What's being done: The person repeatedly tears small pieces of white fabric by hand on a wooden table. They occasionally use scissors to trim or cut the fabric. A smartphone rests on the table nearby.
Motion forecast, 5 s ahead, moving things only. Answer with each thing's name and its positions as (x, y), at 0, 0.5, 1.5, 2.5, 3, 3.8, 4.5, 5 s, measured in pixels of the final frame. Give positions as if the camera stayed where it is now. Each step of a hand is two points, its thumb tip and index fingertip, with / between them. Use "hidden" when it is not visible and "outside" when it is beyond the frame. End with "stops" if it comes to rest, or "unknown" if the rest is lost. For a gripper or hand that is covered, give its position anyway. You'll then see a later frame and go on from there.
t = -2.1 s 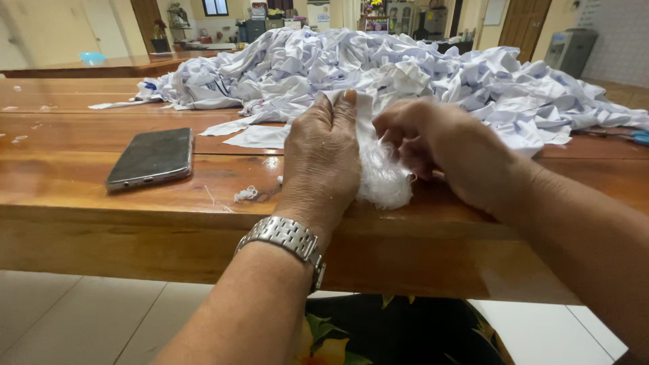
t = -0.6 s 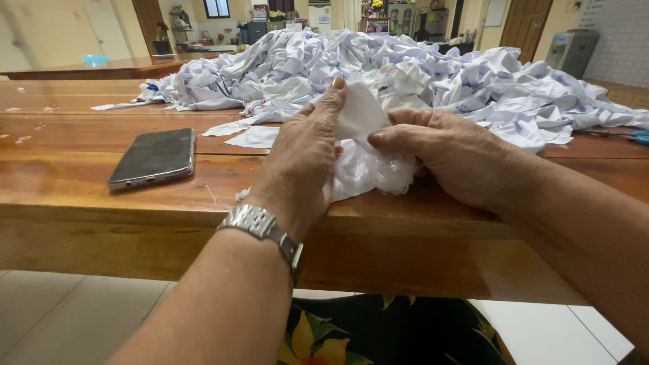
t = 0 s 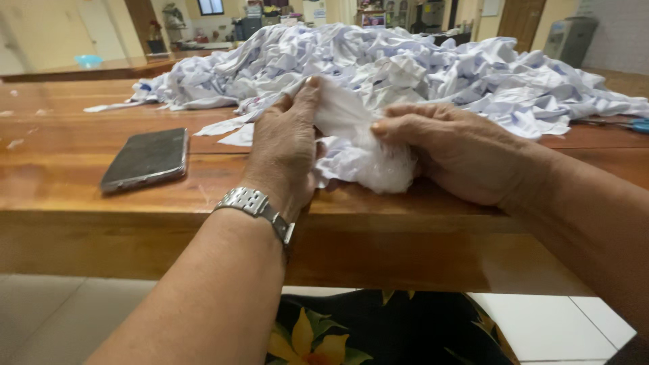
frayed white fabric strip: (365, 142) (359, 133) (374, 149) (372, 154) (374, 132) (361, 130) (382, 147) (377, 135)
left hand: (311, 84)/(321, 89) (327, 64)/(343, 69) (304, 82)/(320, 111) (308, 96)/(308, 109) (296, 88)/(287, 95) (314, 54)/(338, 67) (302, 64)/(347, 138) (312, 90)/(329, 129)
right hand: (378, 122)/(362, 136) (386, 88)/(360, 117) (387, 117)/(367, 139) (369, 142)/(366, 158) (402, 121)/(390, 144) (385, 62)/(370, 83) (388, 89)/(374, 103) (386, 67)/(371, 80)

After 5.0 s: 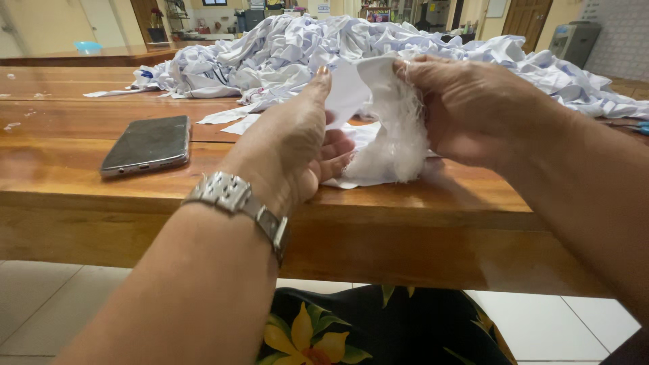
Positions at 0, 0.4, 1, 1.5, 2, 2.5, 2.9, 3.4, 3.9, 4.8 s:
frayed white fabric strip: (385, 127) (381, 129) (395, 145) (389, 150) (391, 145) (395, 146) (399, 115) (400, 135) (371, 148) (372, 156)
left hand: (321, 78)/(336, 119) (348, 54)/(364, 106) (356, 74)/(372, 87) (323, 80)/(338, 96) (355, 64)/(364, 71) (324, 86)/(336, 97) (372, 65)/(386, 74) (381, 75)/(391, 96) (360, 91)/(370, 102) (336, 117)/(346, 134)
right hand: (399, 57)/(381, 69) (391, 54)/(374, 67) (369, 91)/(350, 100) (379, 113)/(374, 123) (382, 88)/(373, 106) (416, 122)/(405, 134) (444, 26)/(426, 38) (405, 70)/(383, 99) (412, 67)/(386, 93) (410, 99)/(393, 119)

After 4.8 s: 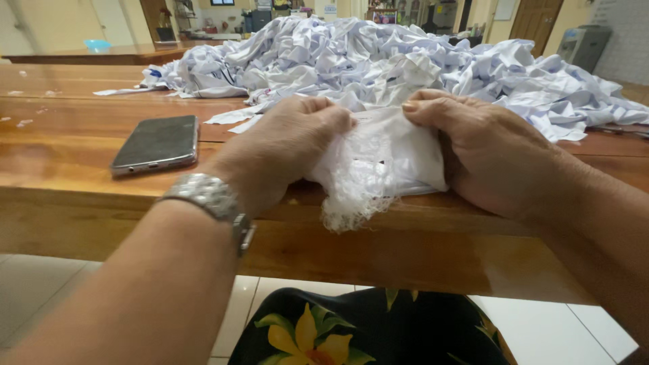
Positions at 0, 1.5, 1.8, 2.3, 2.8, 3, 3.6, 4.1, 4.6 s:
frayed white fabric strip: (380, 160) (386, 174) (373, 166) (384, 168) (380, 178) (387, 174) (381, 150) (376, 165) (385, 165)
left hand: (345, 121)/(354, 138) (381, 130)/(366, 134) (321, 89)/(317, 103) (384, 127)/(381, 149) (387, 129)/(363, 151) (382, 128)/(364, 145) (356, 110)/(357, 131) (380, 129)/(375, 143) (360, 139)/(343, 165)
right hand: (419, 104)/(402, 123) (399, 124)/(382, 144) (396, 109)/(378, 128) (408, 120)/(389, 130) (398, 127)/(385, 146) (393, 127)/(384, 153) (419, 109)/(398, 124) (410, 110)/(391, 138) (403, 115)/(384, 145)

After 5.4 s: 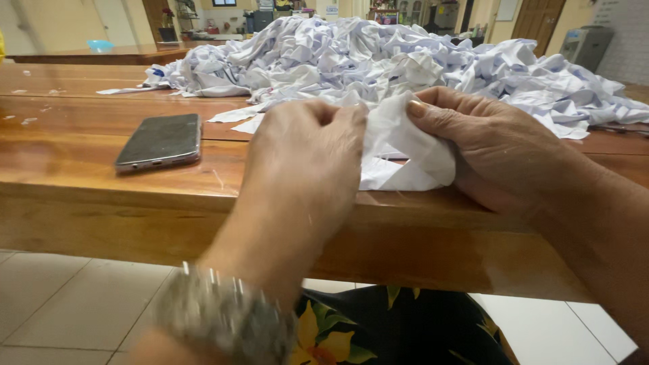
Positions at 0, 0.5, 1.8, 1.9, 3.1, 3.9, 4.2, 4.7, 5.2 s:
frayed white fabric strip: (404, 147) (403, 151) (386, 160) (387, 164) (418, 155) (420, 156) (421, 159) (403, 126) (415, 132)
left hand: (360, 108)/(349, 137) (379, 114)/(384, 128) (386, 119)/(378, 139) (392, 121)/(382, 131) (397, 118)/(393, 129) (399, 115)/(395, 119) (391, 114)/(385, 125) (382, 47)/(410, 86) (388, 70)/(398, 95)
right hand: (421, 100)/(396, 112) (418, 103)/(389, 119) (412, 111)/(394, 128) (402, 111)/(390, 130) (421, 106)/(401, 119) (421, 107)/(402, 120) (422, 103)/(403, 119) (447, 58)/(427, 76) (442, 82)/(425, 99)

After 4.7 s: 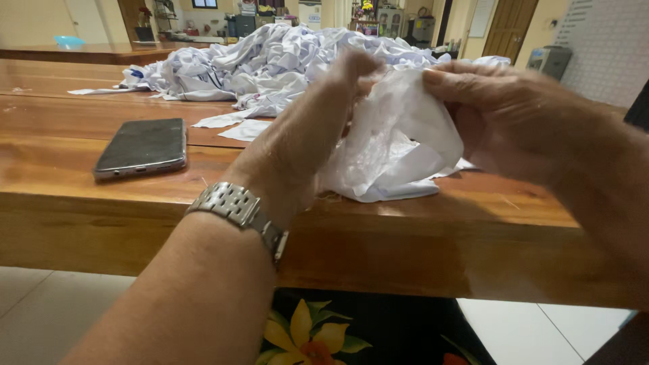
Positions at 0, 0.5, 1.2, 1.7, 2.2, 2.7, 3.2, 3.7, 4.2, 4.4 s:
frayed white fabric strip: (393, 137) (405, 143) (410, 158) (416, 175) (418, 167) (417, 180) (398, 171) (409, 182) (399, 169) (408, 178)
left hand: (376, 62)/(400, 99) (381, 83)/(389, 108) (417, 99)/(420, 119) (404, 128)/(390, 132) (411, 114)/(401, 104) (385, 133)/(373, 140) (398, 55)/(397, 100) (390, 135)/(376, 141) (388, 102)/(383, 127) (422, 135)/(405, 149)
right hand: (436, 74)/(416, 90) (431, 96)/(414, 111) (442, 84)/(421, 107) (414, 122)/(409, 143) (416, 113)/(414, 134) (398, 127)/(396, 150) (417, 117)/(401, 144) (400, 133)/(388, 157) (427, 113)/(401, 131) (439, 117)/(411, 136)

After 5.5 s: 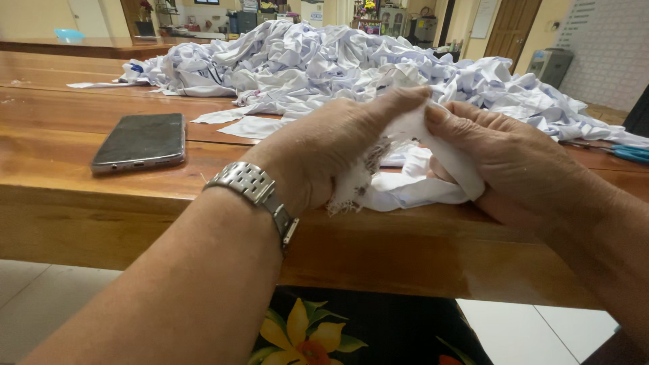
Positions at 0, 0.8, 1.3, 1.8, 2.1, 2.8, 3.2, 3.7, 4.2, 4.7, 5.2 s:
frayed white fabric strip: (416, 147) (426, 104) (343, 191) (421, 74) (428, 91) (429, 135) (408, 127) (402, 114) (398, 144) (409, 154) (409, 148)
left hand: (410, 96)/(398, 144) (322, 55)/(331, 76) (279, 46)/(296, 64) (320, 67)/(300, 59) (418, 63)/(409, 92) (359, 138)/(317, 139) (428, 112)/(413, 121) (394, 113)/(380, 106) (336, 80)/(337, 130) (417, 103)/(413, 117) (387, 113)/(383, 121)
right hand: (446, 108)/(408, 124) (490, 72)/(467, 106) (449, 168)/(439, 167) (452, 27)/(445, 63) (443, 82)/(439, 70) (482, 96)/(470, 116) (438, 121)/(434, 138) (446, 83)/(413, 93) (455, 98)/(449, 98) (429, 110)/(403, 117) (425, 104)/(399, 125)

